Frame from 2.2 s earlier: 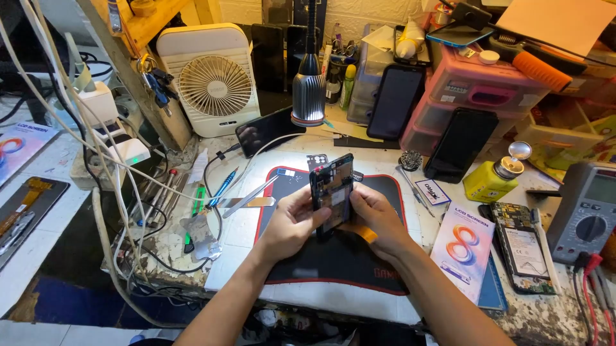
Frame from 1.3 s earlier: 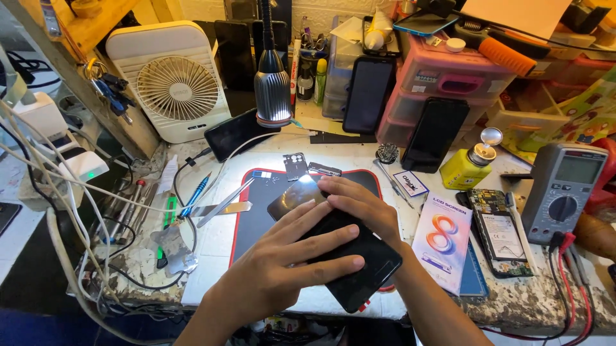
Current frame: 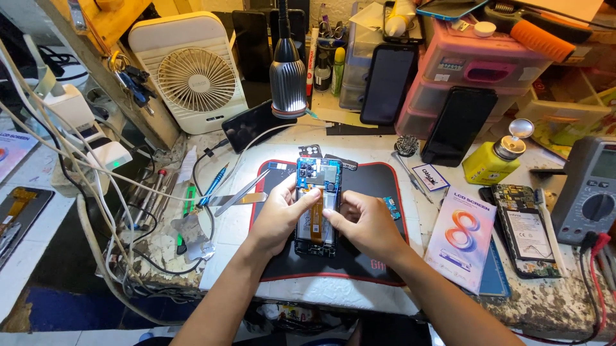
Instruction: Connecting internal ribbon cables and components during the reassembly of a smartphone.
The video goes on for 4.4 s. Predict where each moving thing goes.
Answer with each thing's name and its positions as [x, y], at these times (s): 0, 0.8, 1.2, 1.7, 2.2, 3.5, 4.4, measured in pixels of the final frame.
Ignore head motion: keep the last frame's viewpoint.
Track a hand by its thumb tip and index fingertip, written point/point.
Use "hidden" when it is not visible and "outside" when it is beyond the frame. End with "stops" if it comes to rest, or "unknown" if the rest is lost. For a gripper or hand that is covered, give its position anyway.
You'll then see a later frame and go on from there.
left hand: [320, 195]/[320, 171] [315, 185]/[319, 172] [319, 192]/[318, 173] [318, 196]/[310, 170] [319, 195]/[312, 166] [321, 195]/[308, 164] [320, 198]/[309, 170]
right hand: [332, 214]/[333, 219] [327, 216]/[329, 222] [324, 219]/[328, 227] [326, 223]/[317, 211] [327, 223]/[318, 210] [332, 224]/[323, 216] [329, 195]/[335, 213]

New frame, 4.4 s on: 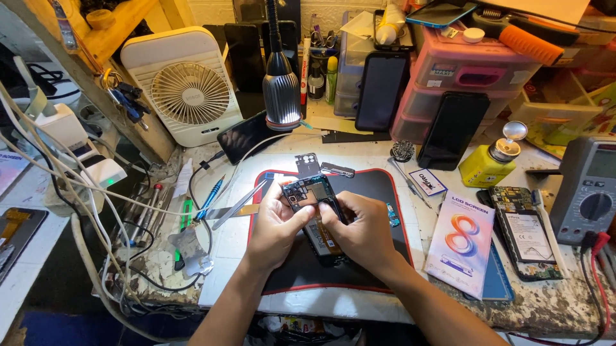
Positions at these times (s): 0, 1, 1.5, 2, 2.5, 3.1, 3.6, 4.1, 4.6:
left hand: [317, 207]/[305, 180] [312, 208]/[302, 178] [311, 210]/[302, 177] [311, 209]/[301, 179] [311, 209]/[301, 182] [312, 209]/[301, 183] [314, 206]/[304, 179] [312, 204]/[303, 177] [304, 204]/[300, 167]
right hand: [326, 204]/[333, 222] [315, 216]/[324, 222] [313, 216]/[322, 223] [312, 215]/[319, 222] [312, 216]/[321, 221] [310, 219]/[320, 224] [314, 213]/[321, 223] [317, 212]/[322, 215] [324, 205]/[321, 209]

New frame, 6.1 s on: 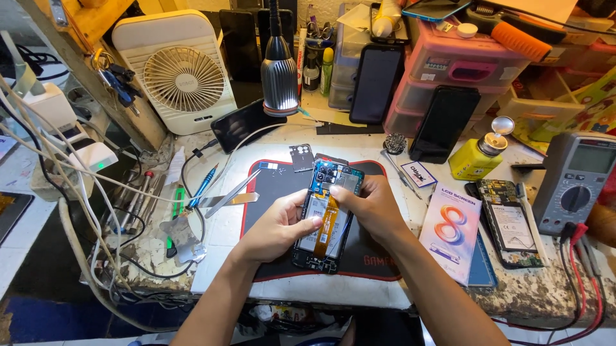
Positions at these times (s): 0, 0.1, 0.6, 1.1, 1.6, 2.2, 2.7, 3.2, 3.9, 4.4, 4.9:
opened smartphone with orange ribbon cable: [327, 215] [327, 216] [324, 213] [326, 213] [325, 213] [321, 211] [301, 183] [303, 187] [305, 190] [314, 196] [316, 195]
left hand: [324, 220]/[336, 195] [322, 220]/[334, 195] [323, 220]/[333, 194] [323, 219]/[331, 198] [324, 219]/[332, 199] [323, 215]/[330, 189] [301, 186]/[291, 159] [302, 191]/[296, 164] [308, 202]/[297, 169] [315, 208]/[308, 169] [320, 207]/[307, 169]
right hand: [331, 191]/[327, 191] [332, 194]/[329, 190] [333, 189]/[327, 196] [330, 201]/[333, 203] [331, 199]/[332, 201] [328, 191]/[325, 198] [318, 197]/[316, 197] [334, 183]/[330, 184] [334, 189]/[332, 183] [322, 192]/[317, 194] [322, 184]/[320, 187]

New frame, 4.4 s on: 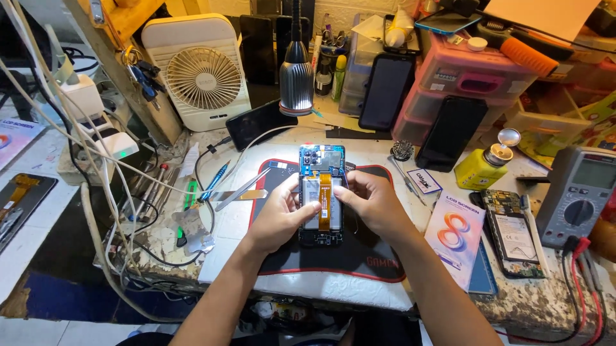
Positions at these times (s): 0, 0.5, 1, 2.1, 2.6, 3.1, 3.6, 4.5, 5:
opened smartphone with orange ribbon cable: [322, 194] [325, 193] [327, 194] [328, 201] [311, 213] [312, 212] [310, 212] [322, 207] [337, 213]
left hand: [323, 206]/[318, 169] [327, 205]/[316, 169] [331, 216]/[322, 168] [331, 222]/[327, 177] [314, 190]/[319, 181] [315, 193]/[318, 181] [318, 190]/[319, 182] [330, 243]/[309, 186] [350, 234]/[329, 211]
right hand: [330, 191]/[326, 193] [331, 183]/[329, 186] [335, 176]/[331, 182] [331, 183]/[333, 192] [317, 208]/[319, 209] [323, 208]/[319, 206] [319, 208]/[318, 208] [370, 223]/[367, 211] [347, 278]/[334, 261]

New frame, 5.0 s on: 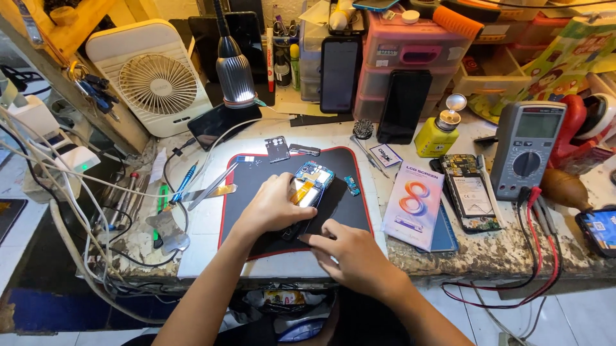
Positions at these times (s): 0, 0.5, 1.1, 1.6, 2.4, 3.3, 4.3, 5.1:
small blue circuit board: [352, 185] [352, 185] [352, 185] [351, 186] [297, 216] [283, 227] stops
left hand: [314, 212]/[295, 194] [314, 215]/[296, 192] [315, 216]/[296, 166] [312, 223]/[282, 176] [259, 218]/[263, 192] [267, 219]/[274, 215] [255, 228]/[272, 226] [253, 229]/[273, 226]
right hand: [316, 253]/[303, 239] [324, 243]/[321, 232] [337, 237]/[335, 225] [359, 194]/[360, 186] [306, 225]/[303, 215] [291, 225]/[287, 218] [288, 236]/[288, 230] [290, 239]/[289, 230]

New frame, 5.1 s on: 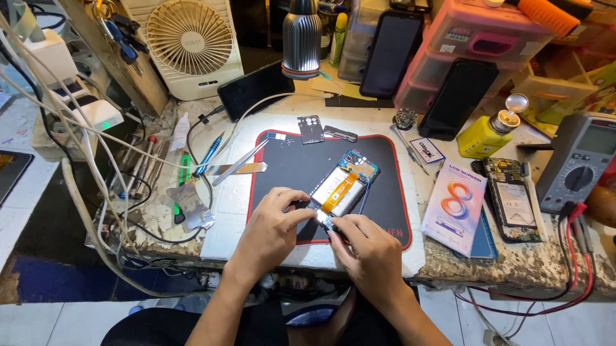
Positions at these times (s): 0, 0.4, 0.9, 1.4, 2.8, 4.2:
left hand: [290, 214]/[313, 214] [291, 215]/[316, 212] [300, 213]/[319, 207] [304, 217]/[319, 210] [302, 219]/[316, 212] [298, 214]/[327, 206]
right hand: [333, 230]/[333, 220] [335, 231]/[336, 228] [342, 213]/[337, 212] [341, 222]/[335, 223] [347, 237]/[340, 220] [384, 216]/[372, 207]

